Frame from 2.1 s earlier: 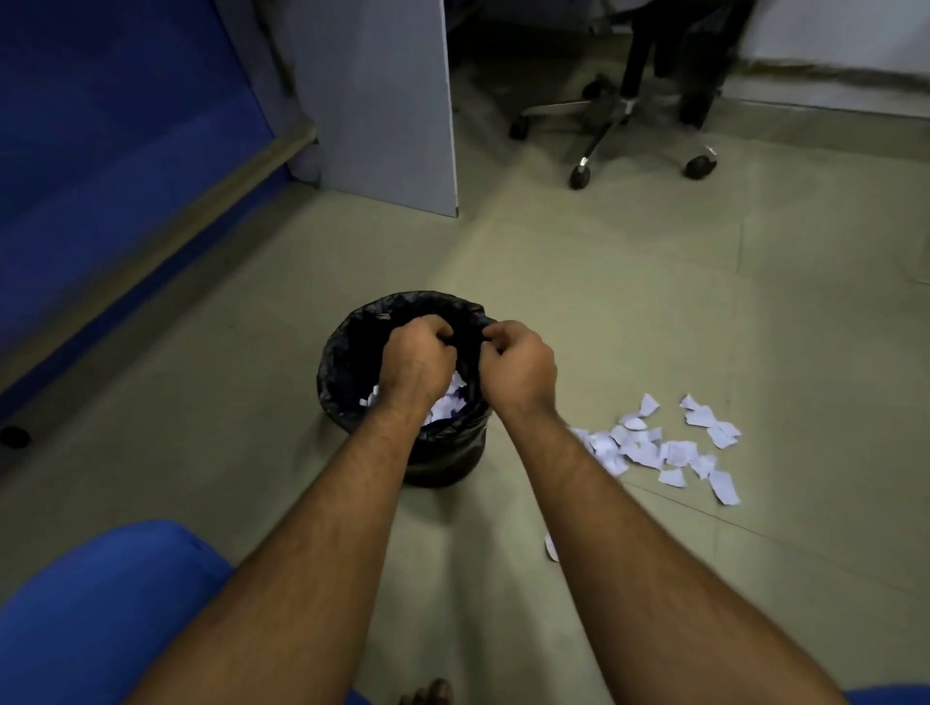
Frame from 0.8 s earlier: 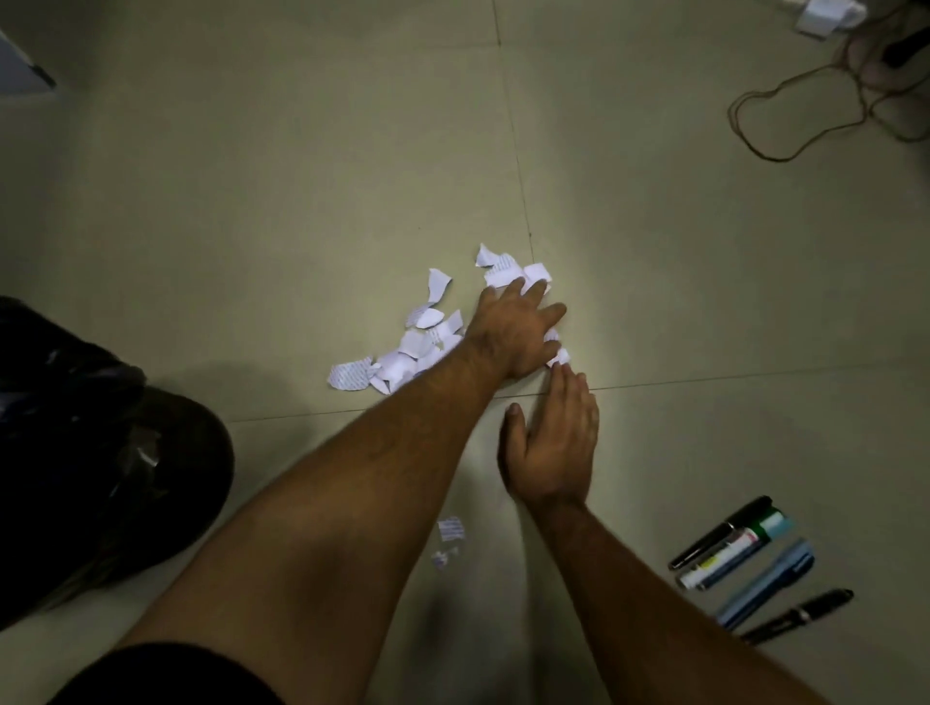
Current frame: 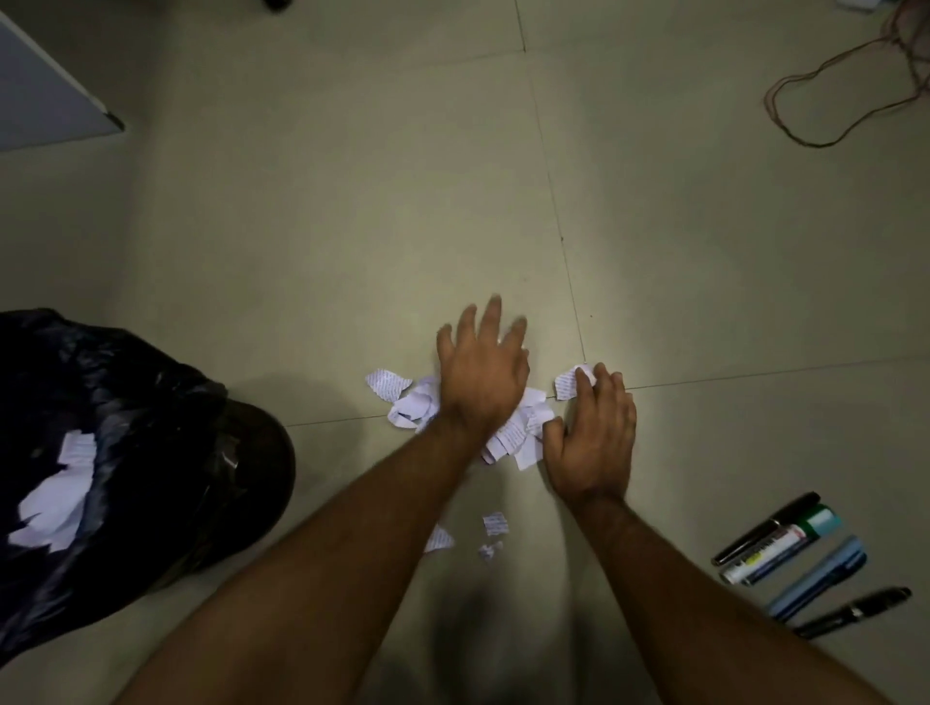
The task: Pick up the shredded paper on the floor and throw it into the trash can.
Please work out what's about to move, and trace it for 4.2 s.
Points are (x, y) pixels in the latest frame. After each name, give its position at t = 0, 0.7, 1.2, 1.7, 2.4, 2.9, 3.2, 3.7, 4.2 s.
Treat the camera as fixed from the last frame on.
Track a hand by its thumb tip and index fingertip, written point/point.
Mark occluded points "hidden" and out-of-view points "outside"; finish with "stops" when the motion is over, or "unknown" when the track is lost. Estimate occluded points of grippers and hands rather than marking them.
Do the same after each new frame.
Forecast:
pile of torn white paper scraps: (487, 417) (486, 469) (466, 486) (465, 477) (254, 383) (95, 468) (67, 479) stops
small bunch of white paper scraps: hidden hidden hidden hidden (411, 567) (411, 567) (411, 567) (411, 567) (467, 537)
left hand: (515, 358)/(511, 330) (454, 440)/(441, 404) (465, 566)/(467, 482) (448, 527)/(448, 511) (103, 456)/(152, 440) outside (28, 452)/(40, 425) (430, 539)/(413, 490) (461, 582)/(450, 530)
right hand: (559, 414)/(587, 376) (520, 464)/(537, 405) (478, 579)/(484, 482) (489, 514)/(486, 507) (189, 462)/(180, 504) outside (27, 421)/(25, 405) (470, 511)/(491, 485) (502, 557)/(494, 516)

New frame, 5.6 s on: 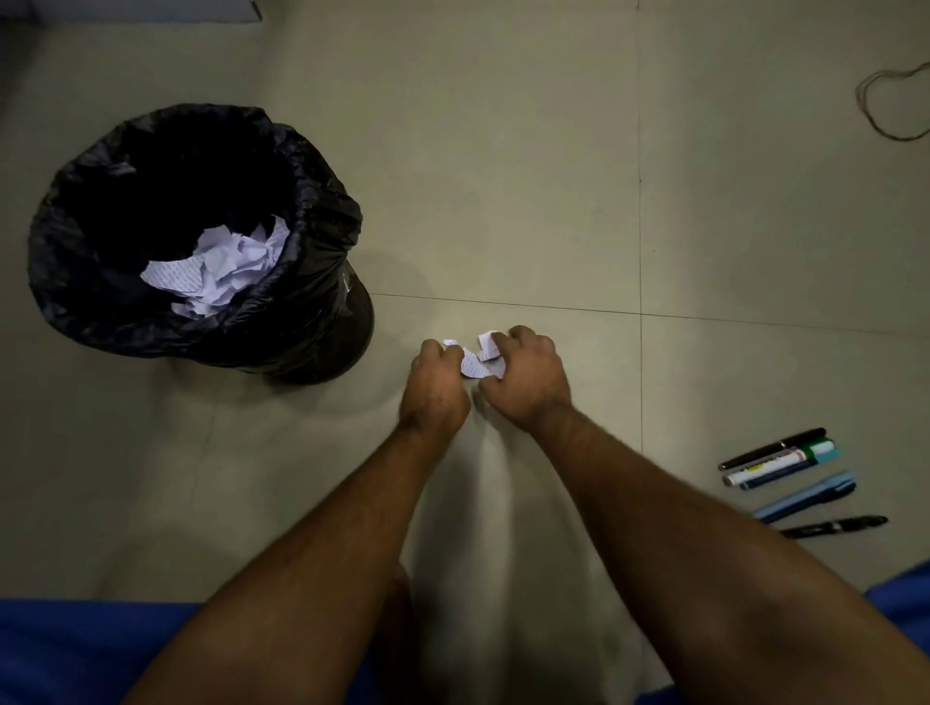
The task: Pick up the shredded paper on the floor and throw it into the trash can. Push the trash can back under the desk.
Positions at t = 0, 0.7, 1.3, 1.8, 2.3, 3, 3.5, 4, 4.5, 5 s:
small bunch of white paper scraps: (478, 358) (487, 383) (471, 330) (174, 203) hidden hidden hidden hidden hidden hidden
trash can with black liner: (201, 244) (201, 244) (201, 244) (201, 244) (223, 248) (187, 214) outside outside outside outside
left hand: (455, 379)/(457, 350) (460, 386)/(460, 385) (453, 332)/(458, 347) (152, 216)/(161, 250) (126, 316)/(99, 300) (99, 288)/(122, 298) outside outside unknown
right hand: (491, 379)/(496, 348) (518, 382)/(507, 373) (482, 343)/(477, 342) (201, 199)/(215, 225) (225, 245)/(240, 242) (184, 241)/(214, 185) outside outside unknown

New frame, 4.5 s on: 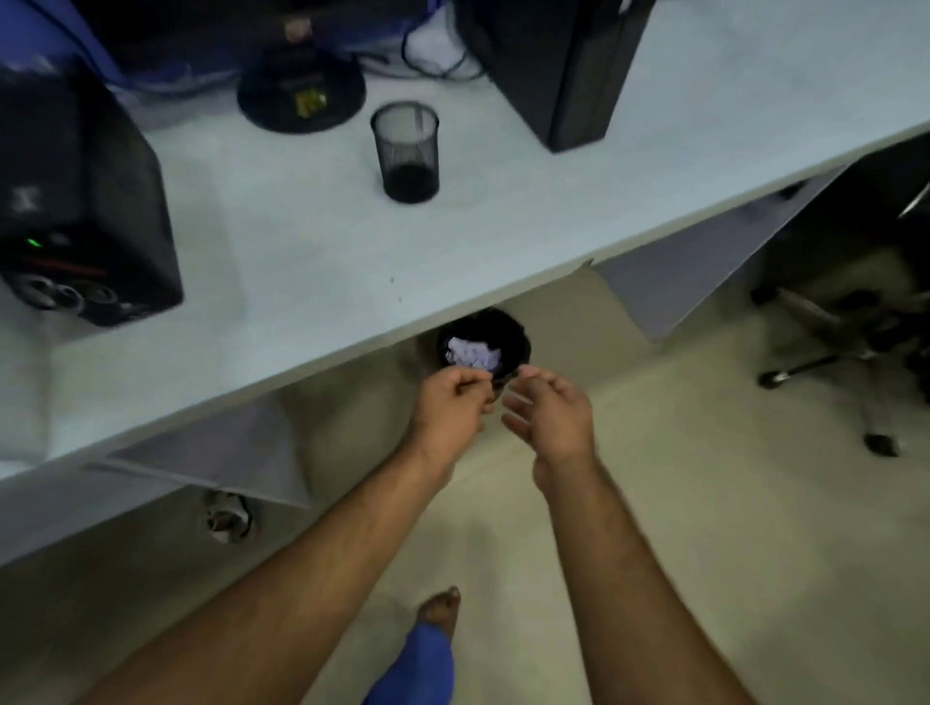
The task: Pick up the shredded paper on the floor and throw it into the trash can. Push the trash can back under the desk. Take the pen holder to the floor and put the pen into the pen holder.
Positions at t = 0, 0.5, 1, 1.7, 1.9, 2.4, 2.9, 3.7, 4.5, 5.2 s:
black mesh pen holder: (407, 151) (407, 151) (407, 151) (409, 149) (420, 182) (609, 677) outside outside outside outside
left hand: (483, 389)/(495, 378) (345, 230)/(357, 221) (353, 201)/(337, 172) (366, 212)/(339, 190) (362, 217)/(350, 198) (545, 586)/(563, 579) outside outside outside outside
right hand: (525, 380)/(520, 374) (419, 251)/(410, 243) (383, 116)/(417, 122) (366, 130)/(441, 121) (375, 162)/(454, 149) (559, 673)/(681, 698) outside outside outside outside

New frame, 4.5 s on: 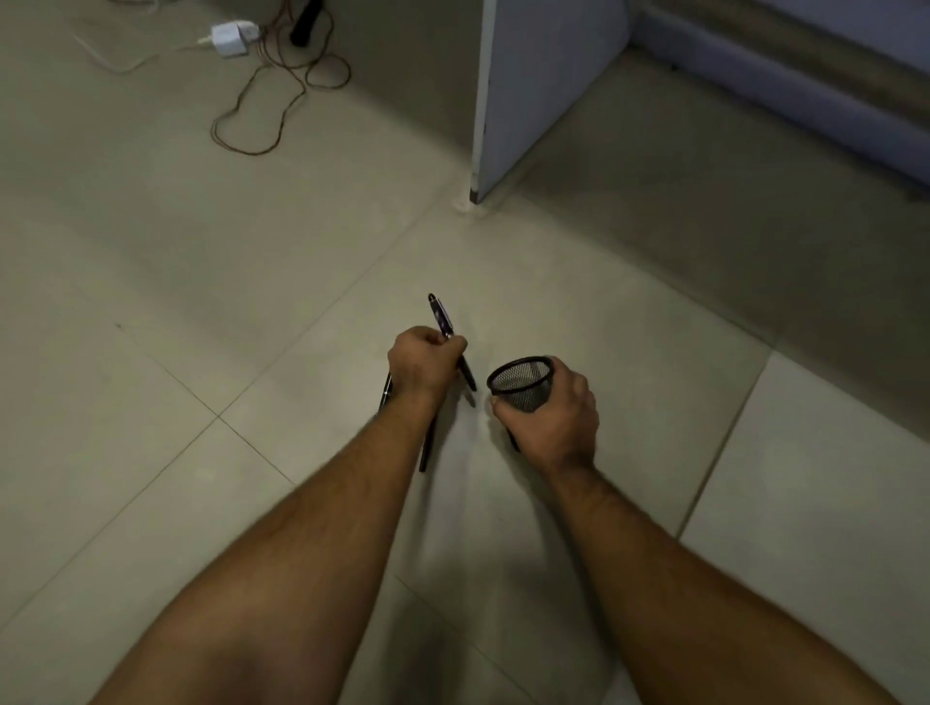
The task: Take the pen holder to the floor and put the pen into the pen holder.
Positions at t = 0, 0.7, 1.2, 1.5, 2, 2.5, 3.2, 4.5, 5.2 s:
black mesh pen holder: (522, 392) (520, 377) (499, 383) (516, 384) (509, 383) (489, 386) (502, 384) (495, 377) (478, 375)
thick black pen: (450, 340) (498, 374) stops
slim dark pen: (429, 442) (443, 418) (456, 396) (471, 382) (507, 383) (468, 400) stops
pen with turquoise cap: (410, 382) (410, 382) (410, 382) (411, 382) (413, 382) (415, 382) (454, 339) (458, 363) (458, 363)
light blue pen: (427, 395) (427, 395) (427, 395) (427, 395) (427, 395) (427, 395) (427, 395) (429, 326) (485, 358)
white and green marker: (395, 398) (395, 398) (395, 398) (395, 398) (395, 398) (395, 398) hidden hidden (421, 390)
left hand: (463, 342)/(457, 356) (492, 356)/(485, 373) (452, 413)/(440, 409) (463, 354)/(457, 360) (492, 367)/(485, 373) (412, 401)/(398, 391) (463, 333)/(457, 336) (435, 325)/(438, 331) (417, 399)/(409, 401)
right hand: (493, 399)/(549, 361) (492, 391)/(545, 347) (477, 399)/(521, 356) (489, 398)/(540, 364) (485, 397)/(532, 363) (471, 404)/(512, 365) (476, 400)/(526, 365) (467, 393)/(519, 357) (452, 391)/(503, 350)

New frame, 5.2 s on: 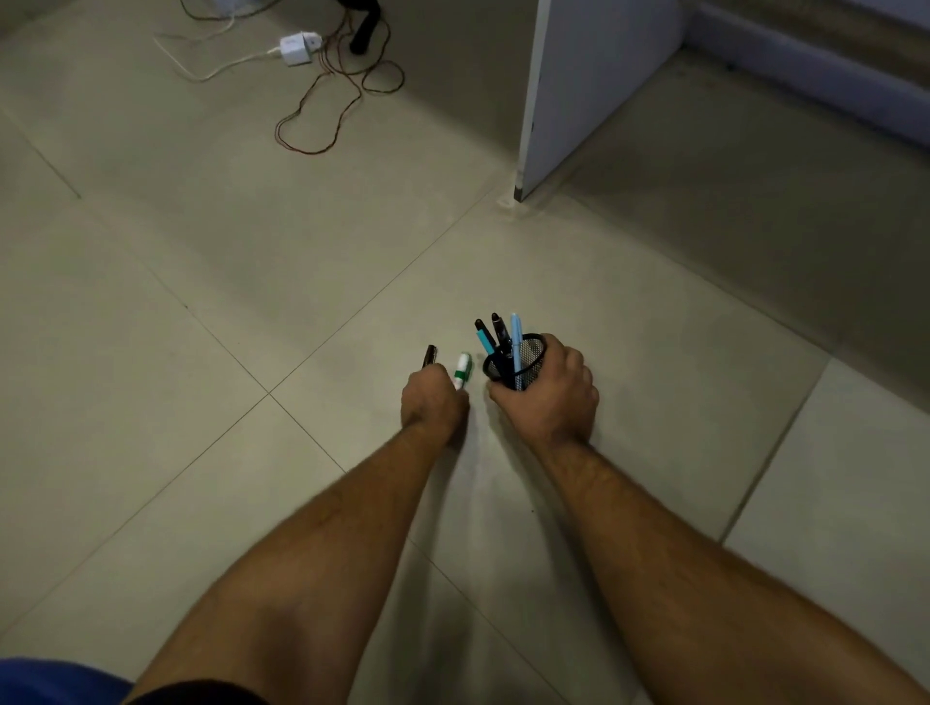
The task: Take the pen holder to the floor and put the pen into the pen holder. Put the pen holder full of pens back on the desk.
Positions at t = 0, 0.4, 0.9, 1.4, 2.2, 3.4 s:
black mesh pen holder: (516, 365) (527, 362) (511, 363) (550, 351) hidden hidden
white and green marker: (461, 374) (506, 324) (521, 341) stops
black pen with metal clip: (429, 358) (430, 366) (431, 371) (468, 287) hidden hidden
left hand: (455, 387)/(447, 388) (514, 325)/(505, 330) (424, 390)/(415, 391) (465, 303)/(468, 304) unknown
right hand: (491, 378)/(542, 341) (506, 371)/(551, 345) (490, 377)/(535, 339) (518, 365)/(576, 327) unknown

